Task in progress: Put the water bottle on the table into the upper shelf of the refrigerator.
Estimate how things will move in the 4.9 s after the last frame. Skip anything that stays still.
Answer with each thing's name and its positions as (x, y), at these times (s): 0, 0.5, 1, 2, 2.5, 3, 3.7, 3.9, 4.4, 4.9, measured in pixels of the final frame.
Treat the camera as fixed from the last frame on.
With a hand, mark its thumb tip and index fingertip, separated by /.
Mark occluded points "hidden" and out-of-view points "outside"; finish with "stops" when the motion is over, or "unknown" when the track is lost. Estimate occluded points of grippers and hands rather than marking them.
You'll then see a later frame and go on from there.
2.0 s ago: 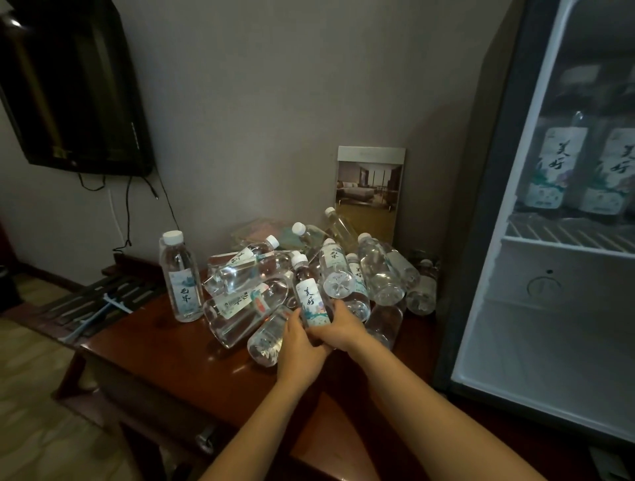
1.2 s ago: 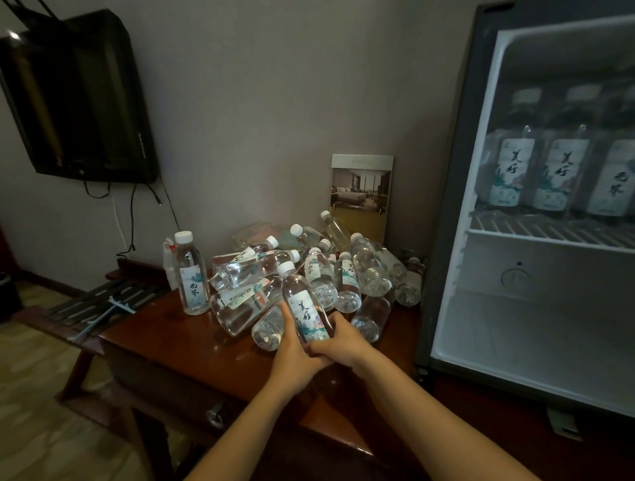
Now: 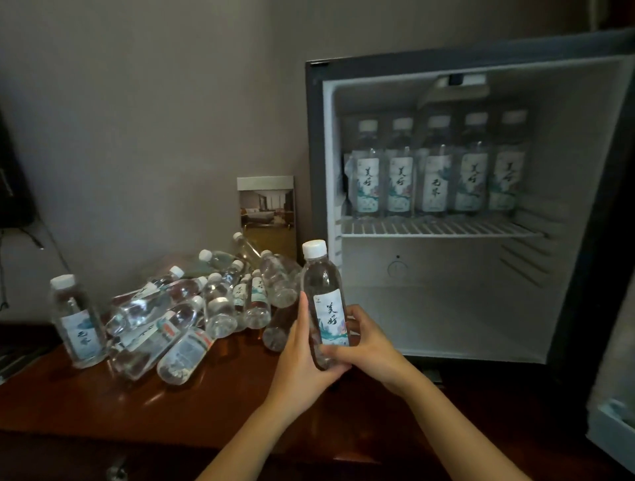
clear water bottle with white cap: (325, 305) (432, 295) (456, 286) (478, 274) stops
clear water bottle with white cap: (219, 305) (219, 305) (219, 305) (219, 305) (219, 305) (219, 305) (220, 303) (218, 303) (220, 304) (235, 297)
left hand: (352, 361)/(298, 291) (442, 334)/(412, 271) (466, 311)/(440, 259) (486, 274)/(460, 254) (467, 310)/(445, 269) (342, 342)/(355, 340) (225, 299)/(203, 310) (219, 304)/(213, 307) (211, 302)/(221, 306) (239, 298)/(241, 293)
right hand: (318, 347)/(331, 313) (422, 324)/(435, 293) (454, 304)/(460, 272) (483, 284)/(481, 273) (480, 291)/(480, 285) (378, 324)/(370, 325) (235, 309)/(234, 307) (221, 305)/(228, 301) (228, 307)/(224, 307) (249, 305)/(235, 311)

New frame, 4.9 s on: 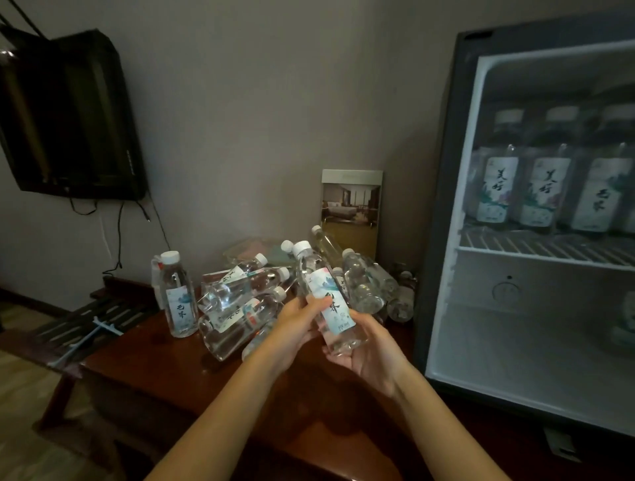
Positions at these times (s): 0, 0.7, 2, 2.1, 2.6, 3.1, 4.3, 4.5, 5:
clear water bottle with white cap: (327, 300) (484, 351) (590, 310) stops
clear water bottle with white cap: (257, 341) (257, 341) (257, 341) (257, 341) (257, 341) (257, 341) (282, 337) (291, 348) (298, 351)
left hand: (330, 301)/(332, 296) (481, 356)/(486, 336) (585, 309)/(574, 288) (580, 311)/(565, 288) (568, 323)/(566, 302) (523, 352)/(537, 346) (284, 363)/(271, 333) (289, 378)/(289, 349) (272, 375)/(276, 361)
right hand: (344, 312)/(325, 315) (492, 380)/(496, 342) (592, 326)/(602, 316) (591, 324)/(603, 315) (605, 330)/(601, 322) (545, 339)/(531, 348) (284, 333)/(290, 332) (280, 332)/(296, 329) (300, 338)/(299, 325)

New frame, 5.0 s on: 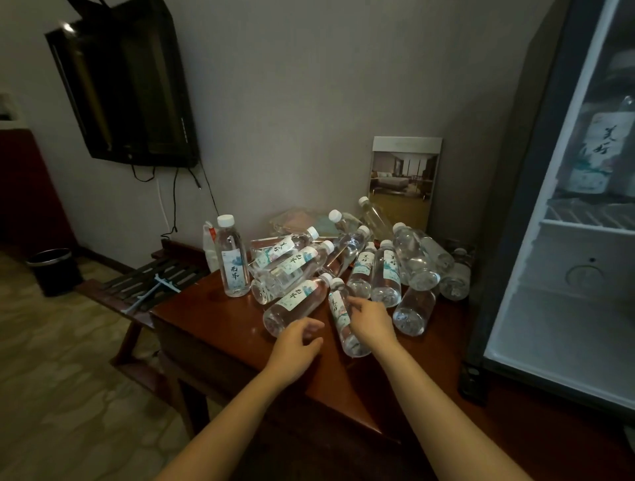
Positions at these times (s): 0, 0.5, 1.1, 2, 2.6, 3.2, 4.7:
clear water bottle with white cap: (346, 318) (359, 328) (416, 327) outside outside outside outside
left hand: (321, 338)/(325, 326) (342, 332)/(352, 332) (410, 334)/(404, 307) outside/(633, 300) outside/(629, 276) (621, 299)/(606, 272) (294, 302)/(298, 296)
right hand: (349, 306)/(348, 294) (357, 337)/(372, 316) (409, 365)/(422, 316) (606, 356)/outside (630, 321)/outside outside (379, 329)/(369, 329)

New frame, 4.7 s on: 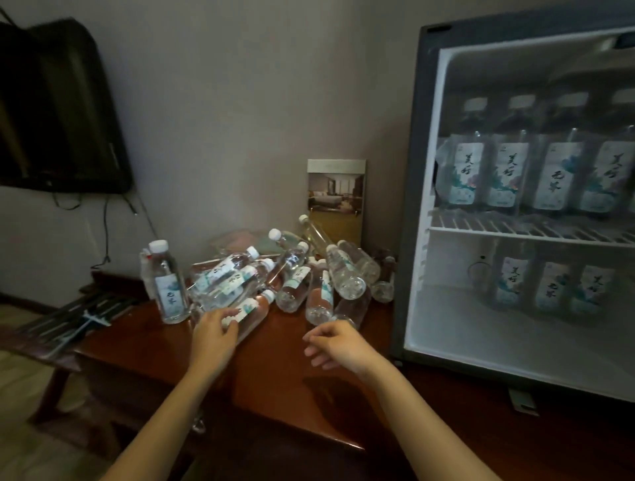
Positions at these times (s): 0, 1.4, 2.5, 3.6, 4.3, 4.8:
clear water bottle with white cap: (241, 317) (274, 324) (479, 308) (474, 273) stops
left hand: (230, 321)/(235, 314) (286, 381)/(275, 325) (498, 367)/(475, 302) (490, 305)/(462, 265) (481, 306)/(470, 283) (440, 326)/(446, 312)
right hand: (311, 336)/(303, 338) (271, 344)/(283, 301) (492, 321)/(483, 304) (491, 295)/(481, 279) (495, 298)/(484, 283) (451, 322)/(443, 317)

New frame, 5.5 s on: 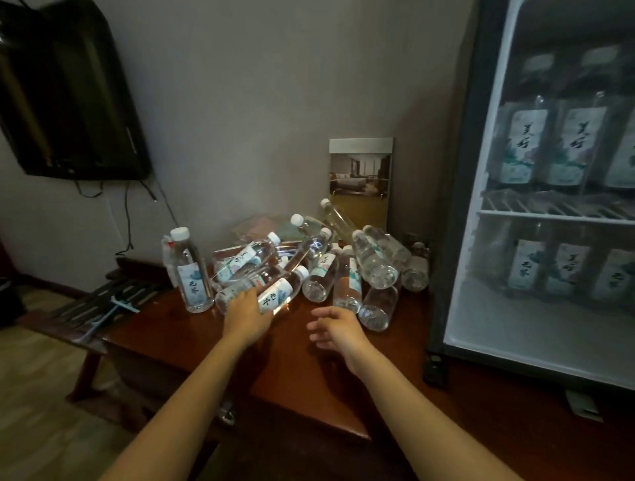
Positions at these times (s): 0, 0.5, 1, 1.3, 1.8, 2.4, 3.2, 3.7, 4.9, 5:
clear water bottle with white cap: (271, 297) (276, 303) (273, 299) (296, 300) (399, 290) (523, 295) (486, 256) (481, 253) (505, 254) (505, 254)
left hand: (270, 308)/(259, 290) (273, 322)/(252, 296) (273, 328)/(254, 297) (307, 336)/(283, 298) (431, 350)/(400, 289) (565, 336)/(534, 278) (491, 269)/(489, 263) (495, 263)/(468, 260) (440, 321)/(442, 324) (405, 310)/(408, 315)
right hand: (321, 324)/(311, 315) (272, 311)/(267, 301) (268, 313)/(293, 280) (292, 306)/(313, 262) (409, 303)/(427, 266) (542, 315)/(559, 275) (517, 290)/(503, 259) (508, 276)/(492, 252) (471, 308)/(452, 301) (443, 312)/(425, 308)

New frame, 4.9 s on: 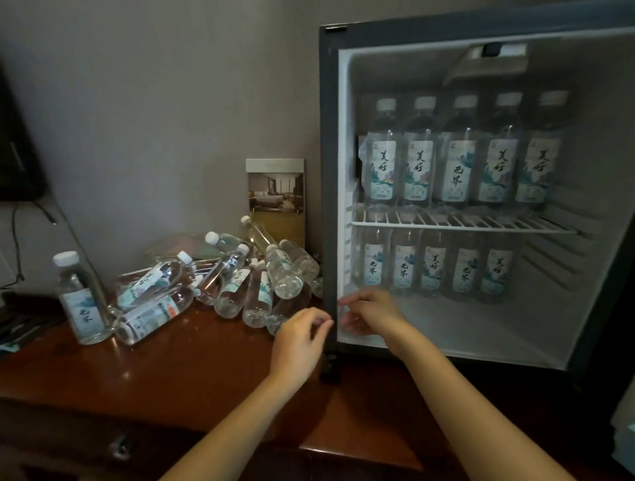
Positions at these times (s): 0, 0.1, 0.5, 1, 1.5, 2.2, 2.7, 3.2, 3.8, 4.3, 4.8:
clear water bottle with white cap: (283, 272) (283, 272) (278, 268) (282, 273) (269, 261) (270, 292) (377, 310) (466, 295) (492, 282) (505, 280) (513, 281)
left hand: (328, 322)/(329, 323) (299, 315)/(302, 319) (264, 280)/(264, 279) (269, 268)/(269, 272) (273, 284)/(259, 260) (277, 334)/(250, 277) (398, 360)/(373, 296) (477, 330)/(456, 273) (492, 311)/(470, 262) (505, 295)/(479, 256) (518, 297)/(483, 257)
right hand: (352, 306)/(337, 302) (329, 313)/(314, 311) (277, 275)/(288, 263) (289, 263)/(292, 270) (269, 275)/(269, 261) (252, 320)/(258, 286) (375, 324)/(375, 303) (467, 297)/(473, 274) (492, 276)/(504, 267) (515, 289)/(522, 276) (521, 294)/(531, 277)

